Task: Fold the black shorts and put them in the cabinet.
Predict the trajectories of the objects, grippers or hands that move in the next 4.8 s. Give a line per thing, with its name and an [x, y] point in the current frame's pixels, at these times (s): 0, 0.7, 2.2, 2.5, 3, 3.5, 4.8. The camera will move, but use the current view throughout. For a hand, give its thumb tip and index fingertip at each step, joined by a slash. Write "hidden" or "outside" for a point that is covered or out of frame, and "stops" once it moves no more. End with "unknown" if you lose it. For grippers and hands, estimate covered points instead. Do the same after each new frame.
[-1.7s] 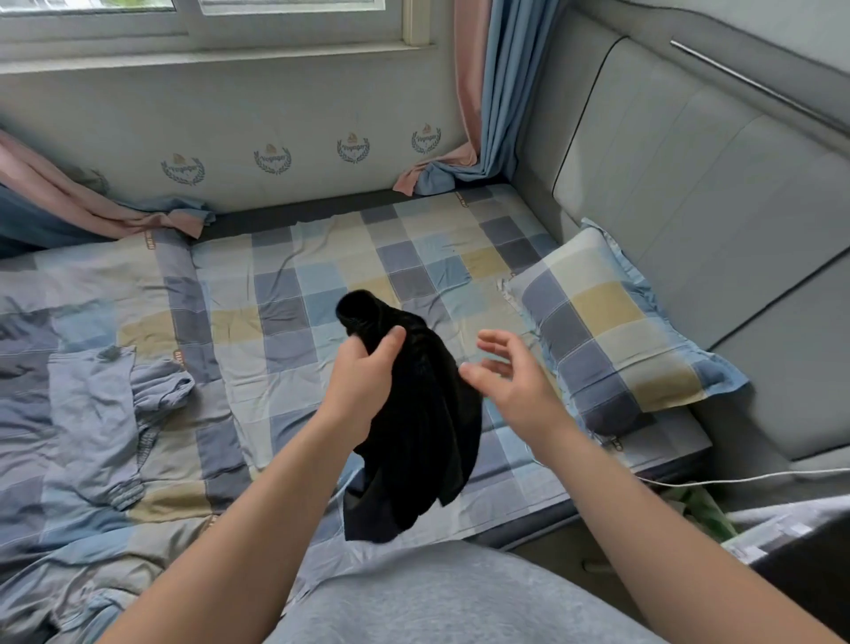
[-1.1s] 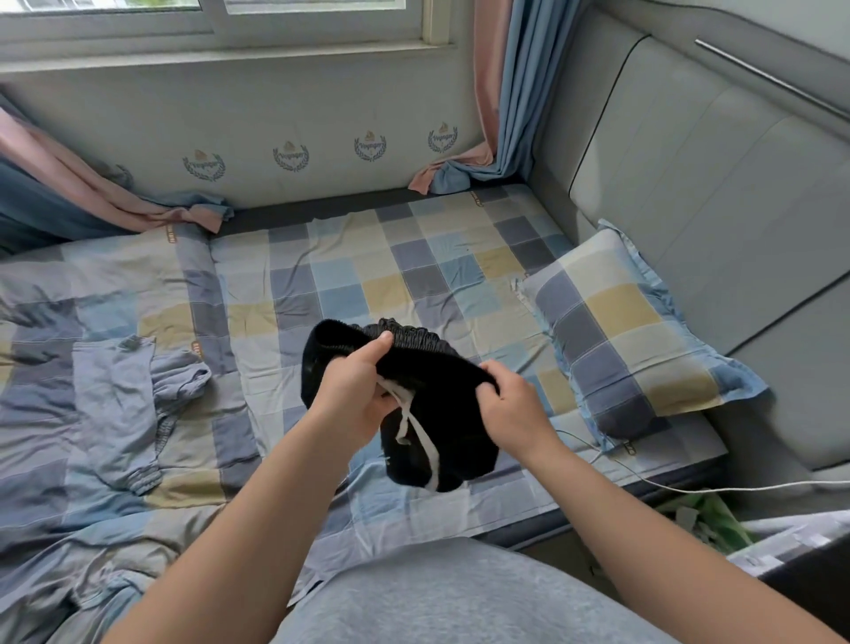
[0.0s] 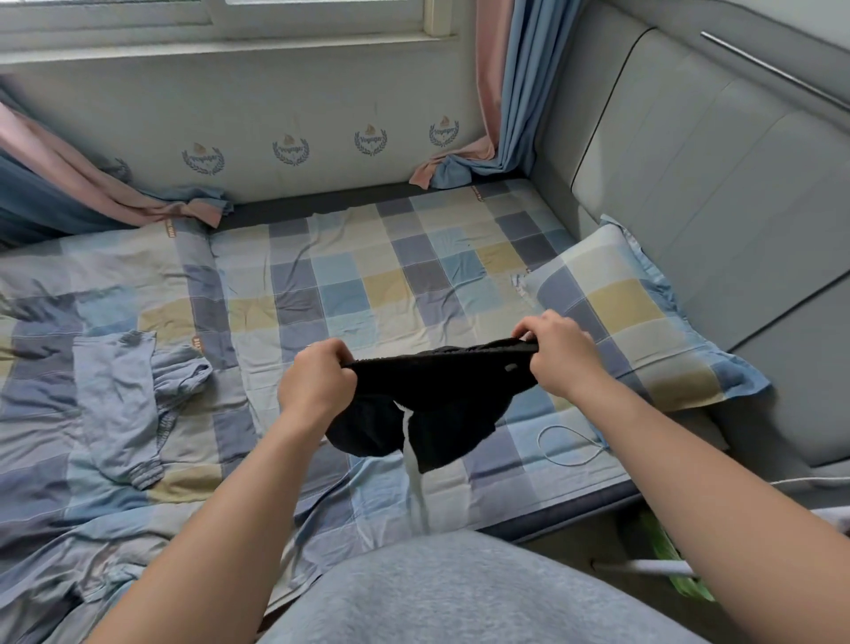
black shorts: [433, 398] [442, 423] [426, 416] [427, 396] [424, 404] [431, 408] [383, 309]
left hand: [333, 377]/[351, 367] [360, 371]/[351, 399] [349, 390]/[353, 360] [339, 357]/[336, 360] [368, 347]/[384, 349] [444, 379]/[428, 342] [343, 292]/[358, 273]
right hand: [549, 354]/[515, 339] [527, 338]/[516, 335] [520, 367]/[512, 339] [519, 338]/[519, 334] [472, 341]/[476, 344] [458, 341]/[435, 343] [411, 287]/[416, 291]

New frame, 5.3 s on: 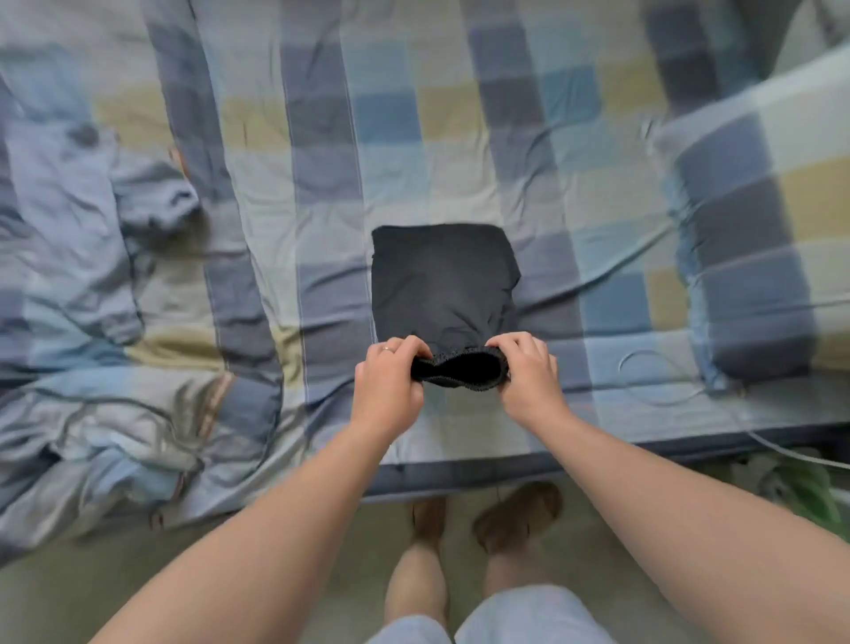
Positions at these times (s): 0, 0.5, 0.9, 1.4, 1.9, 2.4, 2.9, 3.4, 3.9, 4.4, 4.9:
black shorts: [445, 303] [444, 424] [446, 427] [450, 397] [445, 398] [451, 484] [523, 524] outside hidden hidden hidden
left hand: [405, 382]/[426, 359] [402, 552]/[417, 538] [412, 492]/[411, 479] [422, 356]/[403, 334] [415, 391]/[376, 387] [408, 456]/[395, 459] [471, 463]/[461, 455] outside unknown
right hand: [510, 381]/[486, 350] [484, 538]/[465, 521] [471, 495]/[467, 489] [486, 359]/[494, 347] [474, 382]/[508, 380] [485, 452]/[494, 458] [607, 517]/[608, 510] outside unknown

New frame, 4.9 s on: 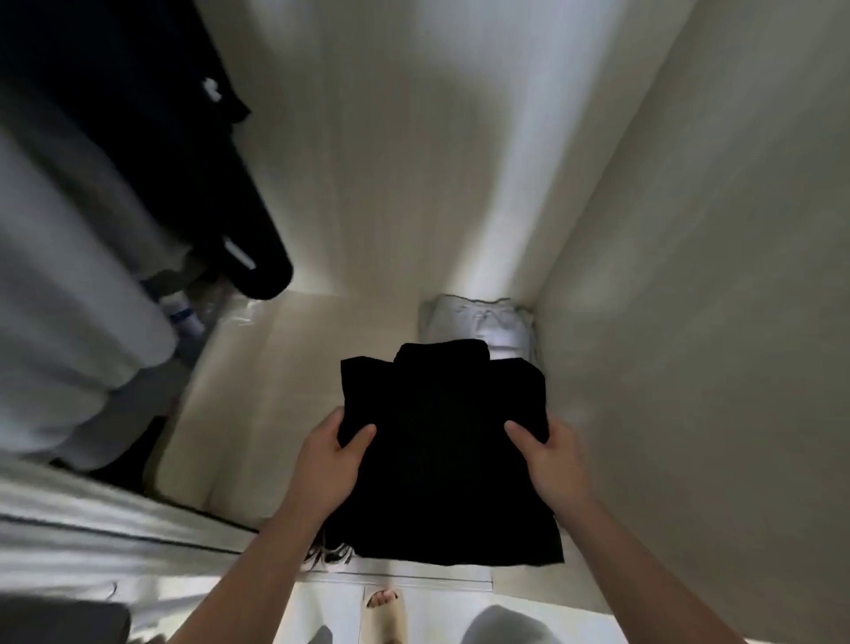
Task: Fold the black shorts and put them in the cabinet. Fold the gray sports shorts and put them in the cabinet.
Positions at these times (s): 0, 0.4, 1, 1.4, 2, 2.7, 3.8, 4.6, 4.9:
black shorts: [445, 454] [461, 389] [476, 340] [468, 351] [468, 351] [468, 351] [468, 351] hidden hidden
left hand: [370, 426]/[373, 414] [409, 365]/[412, 362] [442, 336]/[427, 308] [457, 346]/[452, 325] [451, 380]/[443, 356] [422, 492]/[403, 448] outside unknown
right hand: [507, 424]/[505, 413] [514, 365]/[518, 356] [504, 340]/[513, 312] [482, 346]/[496, 322] [485, 374]/[497, 348] [469, 468]/[478, 423] outside unknown

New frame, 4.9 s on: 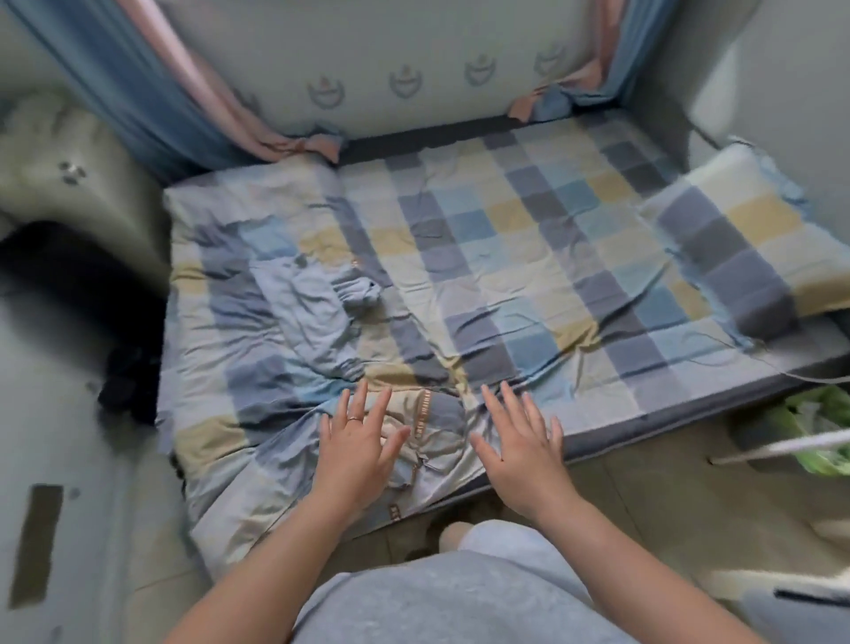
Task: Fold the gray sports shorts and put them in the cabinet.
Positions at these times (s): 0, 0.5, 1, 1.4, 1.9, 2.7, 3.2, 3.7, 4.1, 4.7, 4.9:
gray sports shorts: [316, 308] [316, 308] [316, 308] [316, 308] [316, 308] [319, 320] [339, 311] [423, 330] [439, 326] [357, 363] [363, 336]
left hand: [402, 424]/[386, 385] [353, 337]/[329, 317] [292, 270]/[278, 259] [273, 281]/[261, 273] [281, 278]/[269, 266] [283, 309]/[281, 301] [333, 359]/[335, 357] [370, 333]/[376, 332] [375, 258]/[374, 276] [349, 194]/[344, 227] [360, 183]/[378, 179]
right hand: [471, 430]/[484, 382] [422, 318]/[421, 282] [331, 250]/[334, 224] [293, 263]/[295, 246] [288, 273]/[290, 255] [310, 270]/[310, 271] [382, 319]/[375, 324] [459, 314]/[472, 322] [503, 223]/[513, 251] [424, 291]/[430, 293] [395, 309]/[406, 281]

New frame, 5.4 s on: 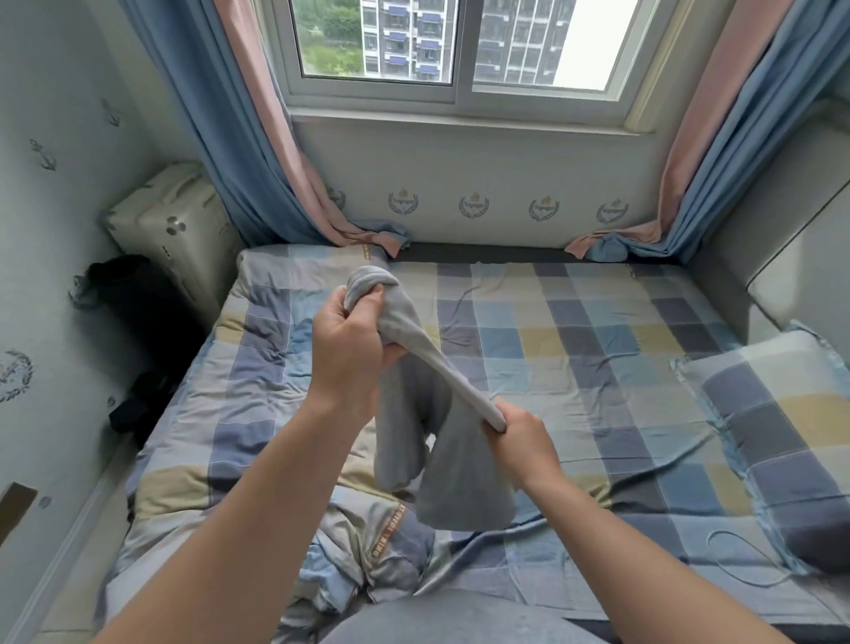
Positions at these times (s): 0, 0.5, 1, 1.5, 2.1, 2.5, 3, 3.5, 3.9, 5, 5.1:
gray sports shorts: [438, 412] [490, 452] [517, 437] [451, 437] [455, 405] [493, 438] [532, 451] [465, 444] [464, 447] [481, 455] [473, 453]
left hand: [375, 290]/[389, 283] [449, 348]/[459, 351] [501, 424]/[506, 423] [466, 354]/[476, 358] [442, 321]/[449, 324] [462, 341]/[473, 346] [536, 433]/[533, 425] [454, 359]/[464, 360] [426, 359]/[452, 369] [386, 404]/[402, 404] [360, 406]/[376, 409]
right hand: [488, 422]/[491, 435] [531, 395]/[540, 407] [542, 350]/[534, 348] [541, 365]/[534, 358] [494, 427]/[493, 425] [526, 392]/[523, 401] [539, 360]/[533, 361] [513, 409]/[514, 400] [527, 408]/[520, 414] [607, 407]/[590, 408] [625, 406]/[607, 404]

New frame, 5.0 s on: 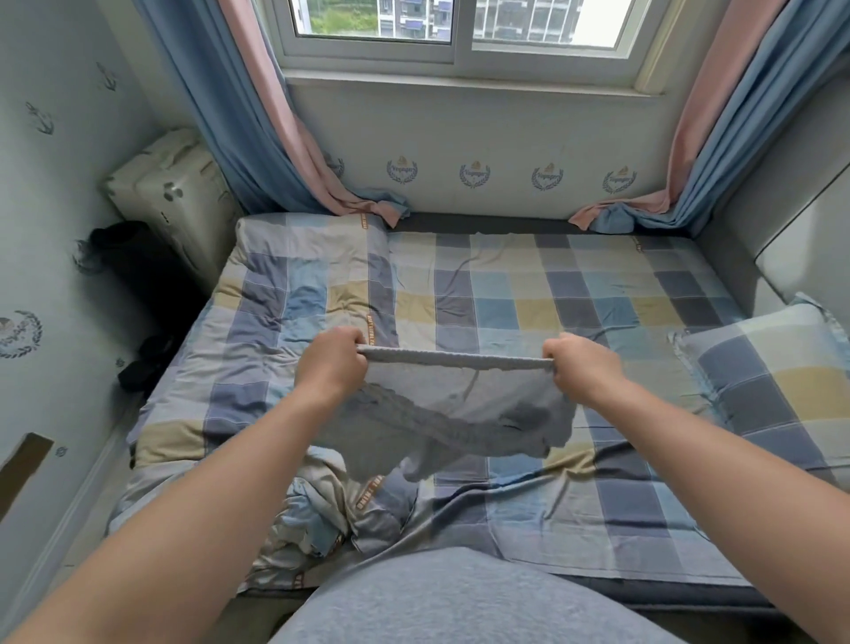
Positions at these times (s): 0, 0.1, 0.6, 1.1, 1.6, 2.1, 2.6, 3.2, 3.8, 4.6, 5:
gray sports shorts: [449, 412] [442, 410] [456, 408] [450, 404] [459, 374] [446, 394] [455, 386] [462, 402] [483, 368] [462, 451] [454, 508]
left hand: [346, 355]/[362, 356] [321, 356]/[337, 360] [312, 361]/[330, 351] [342, 348]/[355, 329] [339, 305]/[340, 324] [374, 310]/[390, 312] [473, 346]/[466, 304] [440, 340]/[451, 321] [447, 326]/[453, 308] [423, 490]/[429, 481] [398, 606]/[405, 602]
right hand: [567, 364]/[552, 366] [586, 365]/[569, 363] [600, 352]/[577, 349] [574, 346]/[559, 330] [587, 304]/[590, 314] [534, 307]/[531, 311] [490, 309]/[462, 309] [498, 379]/[488, 356] [512, 333]/[513, 319] [495, 516]/[486, 489] [471, 621]/[458, 616]

